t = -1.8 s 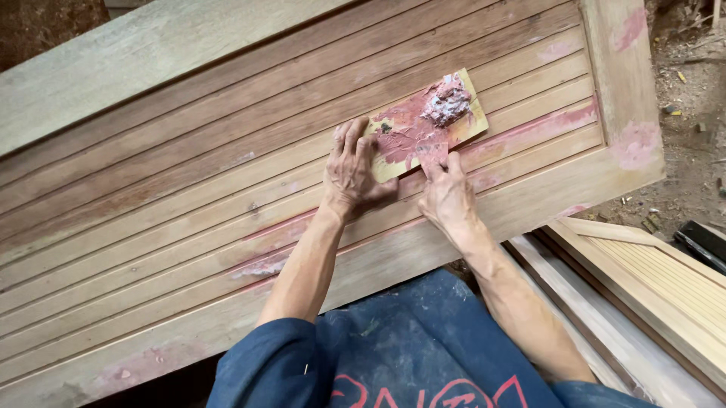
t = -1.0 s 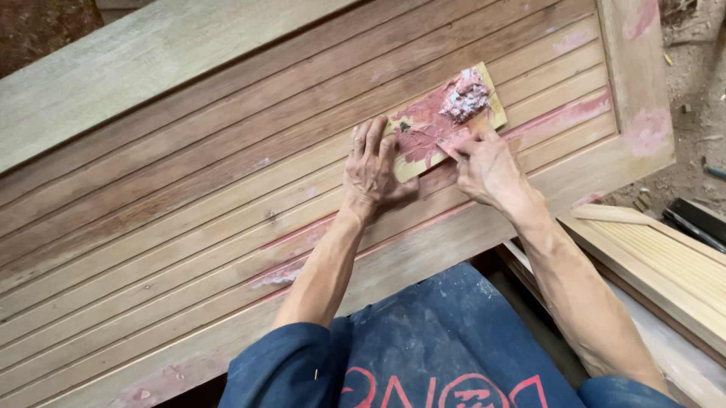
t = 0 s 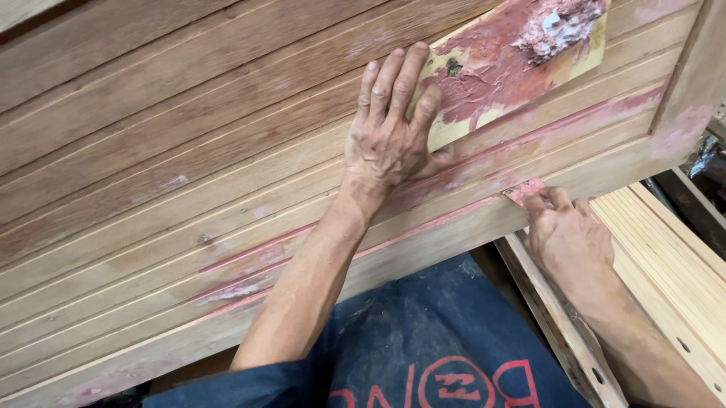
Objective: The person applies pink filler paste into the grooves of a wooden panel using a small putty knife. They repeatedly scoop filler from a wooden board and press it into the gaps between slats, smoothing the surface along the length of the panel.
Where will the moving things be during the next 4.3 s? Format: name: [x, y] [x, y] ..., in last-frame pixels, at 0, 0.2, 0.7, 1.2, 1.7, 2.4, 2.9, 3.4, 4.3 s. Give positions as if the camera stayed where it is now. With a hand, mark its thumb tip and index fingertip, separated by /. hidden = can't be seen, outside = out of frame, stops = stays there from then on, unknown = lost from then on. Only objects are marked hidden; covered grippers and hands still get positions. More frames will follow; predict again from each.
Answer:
small putty knife: [533, 198] [529, 199] [540, 201] [520, 211] [512, 209] [564, 183] [566, 179] [620, 174] [524, 222]
yellow board with pink filler: [513, 62] [508, 71] [512, 77] [514, 83] [517, 80] [516, 76] [524, 74] [529, 79] [534, 73]
left hand: [459, 145]/[434, 92] [453, 147]/[434, 94] [456, 151]/[434, 96] [455, 151]/[438, 97] [458, 150]/[438, 93] [457, 144]/[440, 88] [455, 140]/[446, 85] [461, 138]/[451, 84] [461, 135]/[454, 76]
right hand: [537, 226]/[527, 203] [530, 222]/[523, 207] [557, 216]/[549, 201] [527, 236]/[514, 213] [512, 230]/[516, 226] [578, 206]/[560, 183] [575, 200]/[557, 180] [623, 180]/[626, 170] [524, 224]/[523, 188]

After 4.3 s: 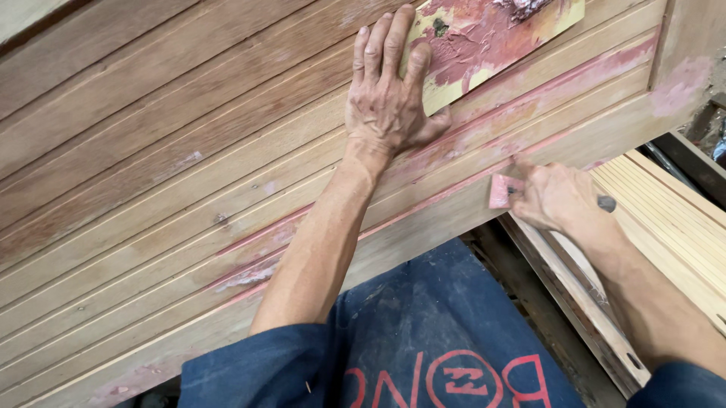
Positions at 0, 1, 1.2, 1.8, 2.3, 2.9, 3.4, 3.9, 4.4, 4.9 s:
small putty knife: [524, 195] [544, 190] [476, 206] [576, 79] [546, 87] [615, 125] [593, 139] [614, 167] [598, 173] [587, 169]
yellow board with pink filler: [495, 36] [491, 21] [488, 19] [531, 26] [531, 27] stops
left hand: [441, 107]/[423, 50] [438, 91]/[419, 31] [436, 88]/[419, 34] [462, 96]/[462, 19] [464, 91]/[463, 18] [483, 107]/[450, 56] [479, 118]/[451, 56] [484, 115]/[454, 56] [480, 121]/[456, 53] [480, 121]/[455, 57]
right hand: [523, 196]/[519, 162] [541, 179]/[549, 146] [478, 206]/[470, 170] [566, 91]/[575, 54] [558, 104]/[536, 91] [628, 145]/[607, 126] [593, 134]/[581, 144] [614, 162]/[603, 119] [581, 170]/[577, 144] [574, 175]/[575, 139]

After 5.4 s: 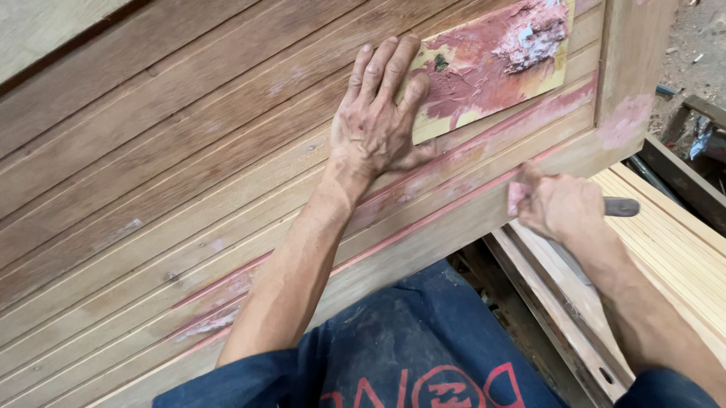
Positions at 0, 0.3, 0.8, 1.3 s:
small putty knife: [539, 202] [505, 212] [527, 178] hidden
yellow board with pink filler: [490, 65] [488, 61] [477, 72] [473, 71]
right hand: [527, 200]/[529, 173] [509, 223]/[489, 197] [531, 196]/[526, 185] [524, 160]/[547, 168]

